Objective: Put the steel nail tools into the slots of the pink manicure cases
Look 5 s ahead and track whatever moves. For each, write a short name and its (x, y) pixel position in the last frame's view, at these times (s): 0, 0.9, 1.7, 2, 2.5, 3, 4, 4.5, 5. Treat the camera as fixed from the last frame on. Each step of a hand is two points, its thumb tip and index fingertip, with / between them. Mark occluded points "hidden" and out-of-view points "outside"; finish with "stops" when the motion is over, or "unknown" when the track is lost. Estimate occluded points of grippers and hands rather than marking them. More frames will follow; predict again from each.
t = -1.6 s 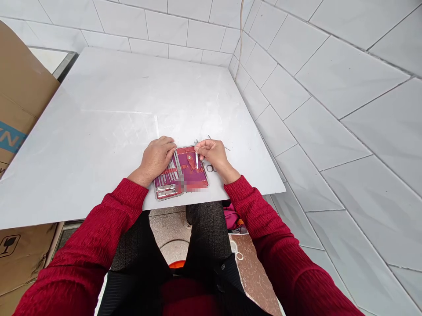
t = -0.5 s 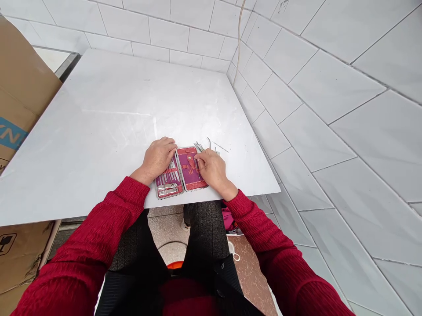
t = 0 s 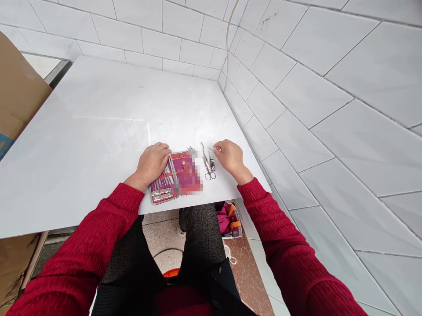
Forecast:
thin steel pick: (213, 149) (200, 154) (194, 162) (191, 163) (191, 164) (191, 166) (192, 170) hidden hidden
right hand: (215, 151)/(212, 150) (198, 156)/(197, 150) (190, 159)/(187, 152) (188, 161)/(185, 154) (190, 162)/(184, 155) (192, 163)/(184, 158) (195, 165)/(191, 166) (208, 148)/(205, 149) (206, 149)/(203, 151)

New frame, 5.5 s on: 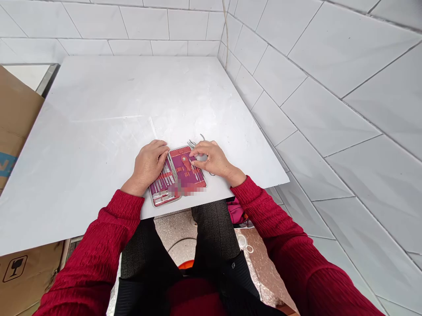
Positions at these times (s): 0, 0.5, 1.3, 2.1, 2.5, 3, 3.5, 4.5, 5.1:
steel tweezers: hidden (213, 152) (213, 152) (212, 154) (210, 151) (210, 147) (194, 153) (192, 160) (193, 159)
right hand: (191, 164)/(189, 159) (215, 137)/(212, 138) (211, 144)/(214, 149) (215, 145)/(214, 149) (209, 143)/(211, 147) (209, 142)/(212, 147) (192, 146)/(198, 150) (188, 155)/(192, 156) (192, 149)/(189, 152)

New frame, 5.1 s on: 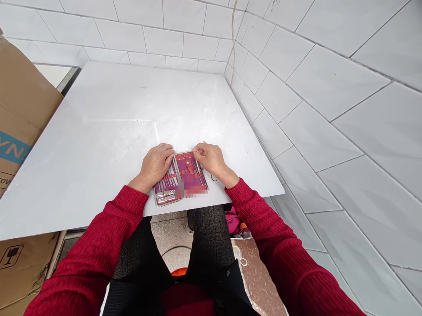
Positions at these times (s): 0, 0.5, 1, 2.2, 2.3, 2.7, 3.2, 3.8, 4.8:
curved steel cuticle nipper: (209, 148) (209, 148) (209, 148) (208, 147) (209, 144) (191, 149) (190, 146) (190, 155) (189, 160)
left hand: (174, 154)/(177, 159) (173, 154)/(177, 159) (174, 154)/(176, 158) (173, 154)/(176, 159) (173, 154)/(176, 158) (184, 162)/(192, 162) (191, 160)/(192, 163) (191, 159)/(188, 163) (189, 156)/(191, 156)
right hand: (197, 154)/(194, 157) (196, 160)/(193, 162) (210, 145)/(207, 145) (211, 150)/(209, 152) (210, 147)/(209, 150) (196, 145)/(192, 139) (194, 145)/(189, 132) (189, 149)/(184, 142) (193, 151)/(189, 152)

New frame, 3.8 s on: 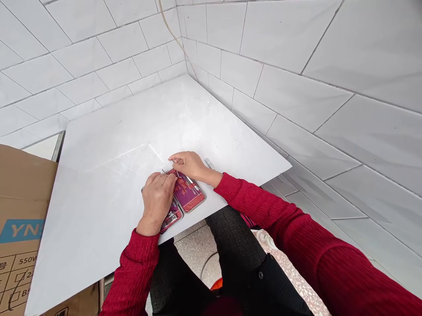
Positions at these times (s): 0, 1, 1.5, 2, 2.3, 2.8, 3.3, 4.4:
curved steel cuticle nipper: (175, 173) (178, 176) (179, 184) stops
small steel nail clipper: hidden hidden (186, 161) (189, 166) (190, 166) (189, 167) (184, 168) (173, 175)
left hand: (175, 178)/(176, 181) (173, 175)/(177, 173) (167, 178)/(169, 180) (168, 179)/(170, 180) (168, 179)/(171, 180) (169, 180)/(171, 180) (169, 181)/(172, 182) (169, 183)/(172, 185)
right hand: (174, 165)/(167, 161) (179, 166)/(176, 168) (184, 158)/(187, 159) (194, 166)/(192, 167) (195, 167)/(193, 168) (196, 167)/(196, 171) (186, 167)/(186, 165) (177, 173)/(178, 174)

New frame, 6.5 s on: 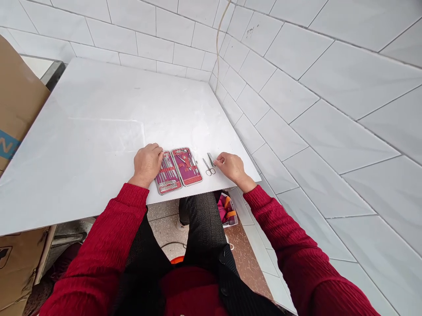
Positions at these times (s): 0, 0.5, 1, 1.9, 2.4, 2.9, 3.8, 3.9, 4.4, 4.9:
large steel nail clipper: (211, 160) (210, 159) (192, 169) (180, 165) (181, 168) stops
small steel scissors: (209, 169) (209, 169) (209, 169) (209, 169) (209, 169) (209, 170) (198, 179) (197, 178) (194, 177) (193, 173)
right hand: (215, 162)/(216, 163) (214, 161)/(215, 164) (199, 172)/(200, 173) (182, 169)/(185, 169) (204, 165)/(206, 166) (213, 173)/(214, 175) (203, 187)/(204, 187) (203, 188)/(204, 188) (199, 188)/(201, 188) (194, 184)/(198, 185)

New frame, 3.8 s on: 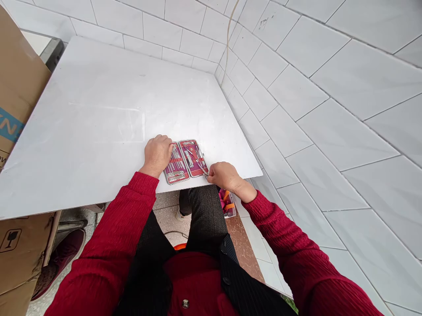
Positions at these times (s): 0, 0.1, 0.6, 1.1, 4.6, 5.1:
left hand: (172, 145)/(173, 149) (172, 145)/(173, 149) (172, 145)/(173, 149) (172, 146)/(174, 149) (170, 141)/(170, 146) (166, 165)/(170, 163)
right hand: (210, 178)/(210, 179) (209, 179)/(210, 179) (206, 179)/(207, 180) (200, 175)/(204, 176) unknown

